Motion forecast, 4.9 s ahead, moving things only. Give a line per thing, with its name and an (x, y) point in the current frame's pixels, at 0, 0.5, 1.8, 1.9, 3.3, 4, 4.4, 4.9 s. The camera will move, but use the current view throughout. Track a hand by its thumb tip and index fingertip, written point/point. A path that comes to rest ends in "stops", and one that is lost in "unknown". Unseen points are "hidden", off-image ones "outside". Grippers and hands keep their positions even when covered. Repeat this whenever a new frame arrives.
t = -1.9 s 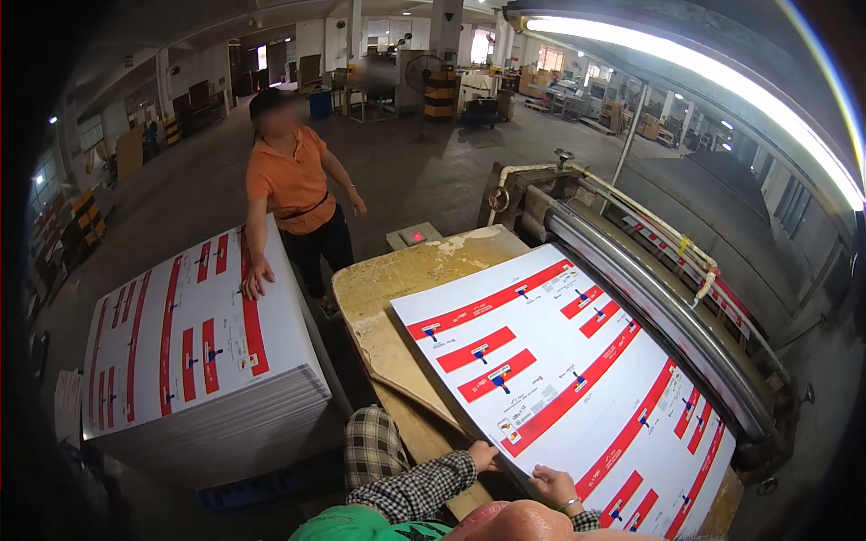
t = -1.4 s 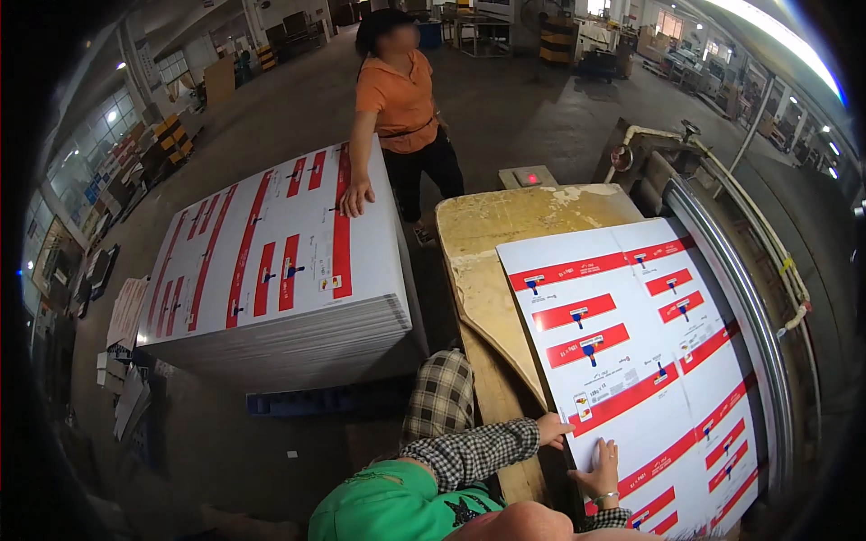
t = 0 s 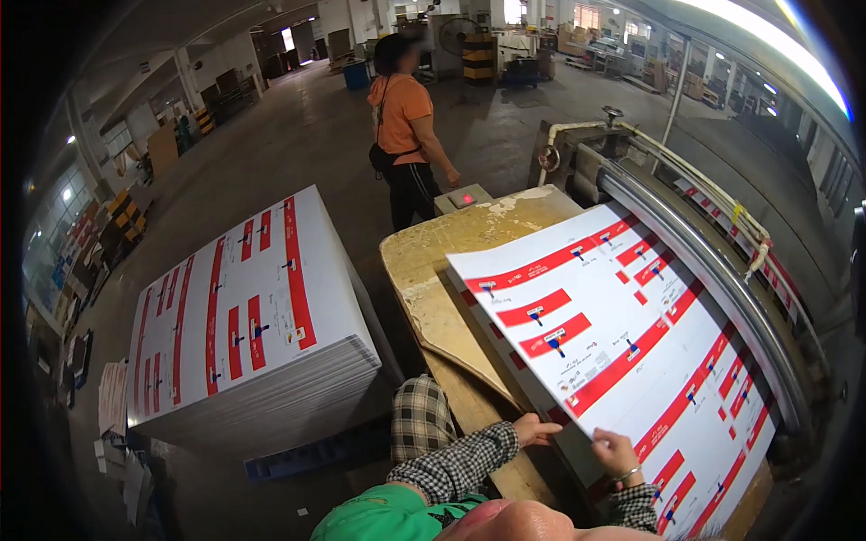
red and white printed sheet: (631, 352) (651, 368) hidden hidden hidden hidden hidden hidden
red and white printed sheet: hidden hidden hidden hidden (646, 383) (678, 353) (698, 328) (743, 300)
red and white printed sheet: hidden hidden hidden hidden hidden hidden (608, 405) (691, 358)
left hand: (557, 422)/(562, 426) (550, 419)/(555, 422) (554, 414)/(557, 420) (555, 414)/(558, 419) (567, 408)/(570, 410) (563, 410)/(569, 412) (572, 400)/(574, 407) (565, 408)/(568, 409)
right hand: (595, 448)/(598, 435) (584, 458)/(587, 446) (605, 422)/(613, 414) (605, 421)/(614, 413) (578, 445)/(600, 416) (602, 437)/(605, 427) (619, 404)/(626, 394) (621, 418)/(622, 416)

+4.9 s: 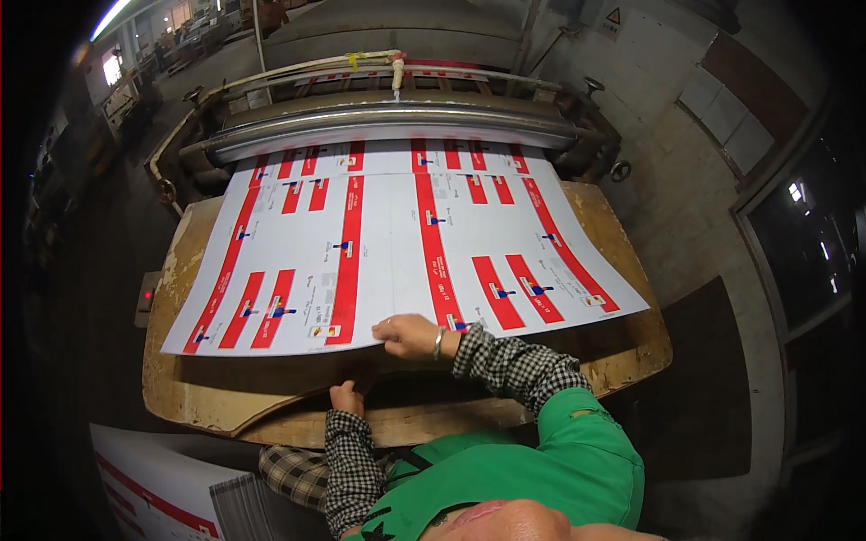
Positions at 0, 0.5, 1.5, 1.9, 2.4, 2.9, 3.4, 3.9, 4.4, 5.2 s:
batch of red and white printed sheets: (149, 490) (149, 490) (149, 490) hidden hidden hidden hidden hidden outside outside
left hand: (355, 376)/(358, 374) (358, 371)/(360, 367) outside outside outside outside outside outside outside outside
right hand: (390, 344)/(390, 340) (400, 352)/(389, 343) outside outside/(248, 539) outside outside outside outside outside (627, 522)/(618, 513)

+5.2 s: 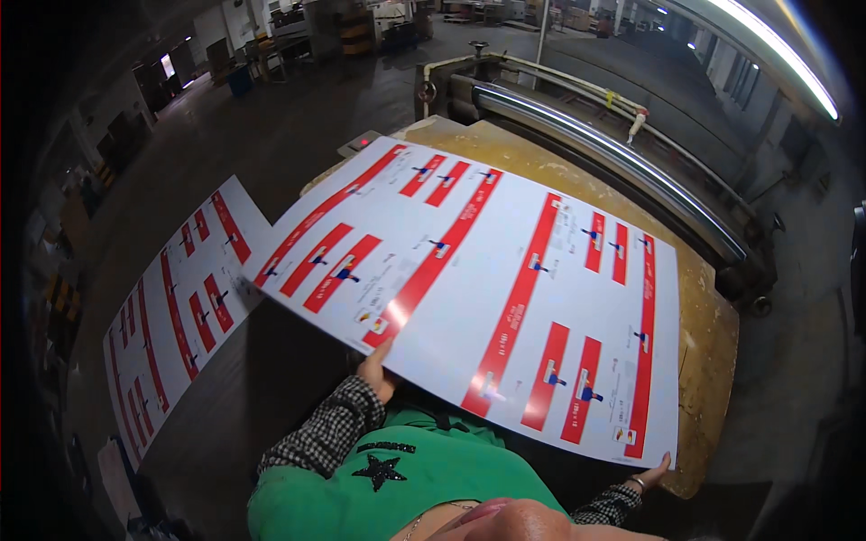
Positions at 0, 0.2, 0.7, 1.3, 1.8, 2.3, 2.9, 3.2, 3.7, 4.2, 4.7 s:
batch of red and white printed sheets: (480, 277) (527, 267) (510, 238) (506, 169) (506, 156) (534, 192) (550, 227) (545, 230) (537, 239) (593, 232) (564, 232)
left hand: (384, 341)/(394, 338) (440, 339)/(453, 344) (335, 251)/(327, 269) (338, 186)/(325, 184) (316, 170)/(309, 185) (317, 215)/(304, 229) (454, 335)/(464, 342) (448, 322)/(458, 324) (450, 319)/(457, 319) (449, 311)/(452, 318) (451, 311)/(458, 319)
right hand: (670, 448)/(661, 440) (675, 480)/(665, 475) (697, 465)/(693, 476) (704, 467)/(706, 474) (709, 470)/(706, 492) (697, 470)/(688, 492) (689, 479)/(675, 500) (685, 484)/(669, 502) (676, 487)/(664, 504) (687, 484)/(675, 497) (688, 483)/(676, 491)

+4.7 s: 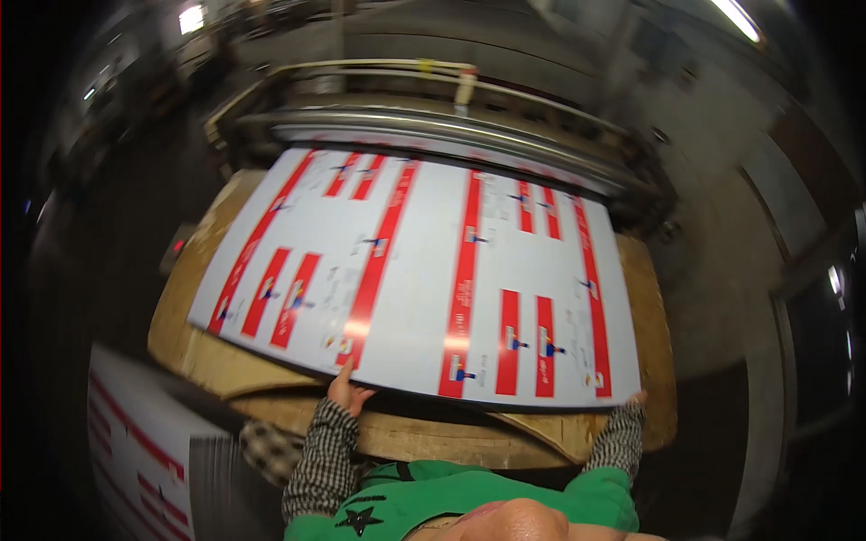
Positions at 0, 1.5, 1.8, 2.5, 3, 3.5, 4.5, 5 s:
batch of red and white printed sheets: (422, 260) (261, 410) stops
red and white printed sheet: hidden (407, 255) (416, 214) hidden hidden hidden hidden hidden
red and white printed sheet: hidden hidden (386, 331) (394, 251) (414, 220) (413, 178) hidden hidden
red and white printed sheet: hidden hidden hidden hidden (388, 340) (405, 251) (427, 198) hidden
red and white printed sheet: hidden hidden hidden hidden hidden hidden (415, 282) (414, 257)
left hand: (350, 359)/(360, 360) (361, 377)/(365, 378) (364, 363)/(369, 370) (360, 377)/(363, 378) (364, 363)/(369, 370) (365, 374)/(369, 378) (363, 374)/(369, 372) (356, 381)/(363, 381)
right hand: (644, 388)/(638, 398) (405, 374)/(405, 368) (405, 325)/(411, 312) (405, 355)/(399, 346) (398, 331)/(403, 317) (403, 352)/(401, 347) (406, 379)/(398, 358) (408, 376)/(401, 365)

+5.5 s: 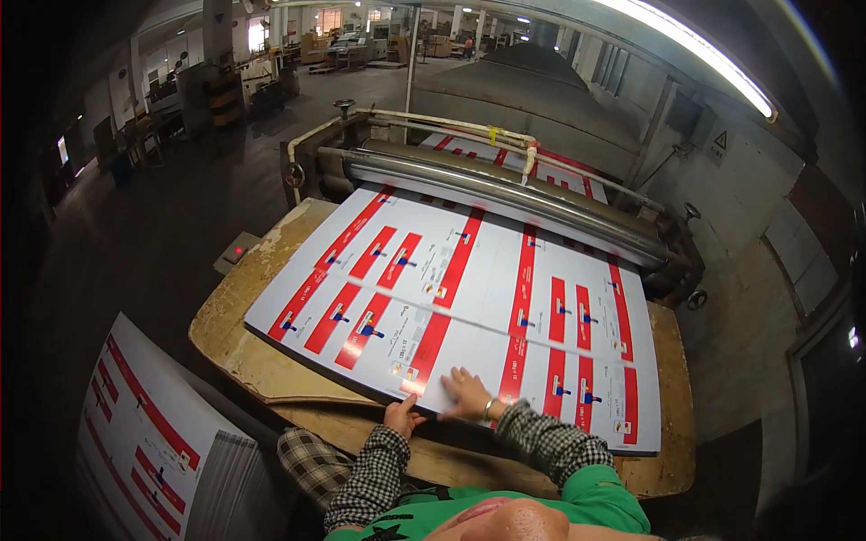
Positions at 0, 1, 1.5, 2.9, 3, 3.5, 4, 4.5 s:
red and white printed sheet: (471, 346) (486, 282) (493, 236) hidden hidden hidden hidden hidden
red and white printed sheet: hidden (448, 393) (479, 299) hidden hidden hidden hidden hidden
red and white printed sheet: hidden hidden hidden (452, 300) (451, 301) (473, 294) (481, 240) hidden
red and white printed sheet: hidden hidden hidden hidden hidden (440, 377) (466, 302) (471, 302)
right hand: (447, 404)/(450, 376) (461, 375)/(463, 365) (464, 385)/(460, 380) (468, 381)/(462, 376) (467, 387)/(460, 379) (461, 367)/(465, 354) (461, 384)/(453, 379) (451, 393)/(451, 387)

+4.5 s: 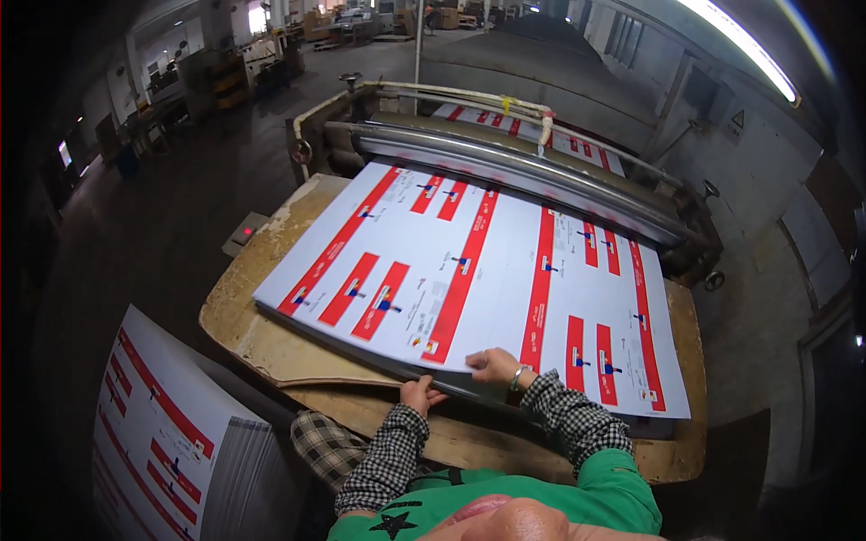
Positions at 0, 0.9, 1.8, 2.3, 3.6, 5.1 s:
red and white printed sheet: hidden (499, 277) (512, 204) hidden hidden hidden
right hand: (475, 369)/(476, 363) (479, 383)/(473, 371) (487, 357)/(482, 351) (481, 368)/(479, 360) (473, 357)/(478, 338) (473, 391)/(470, 366)

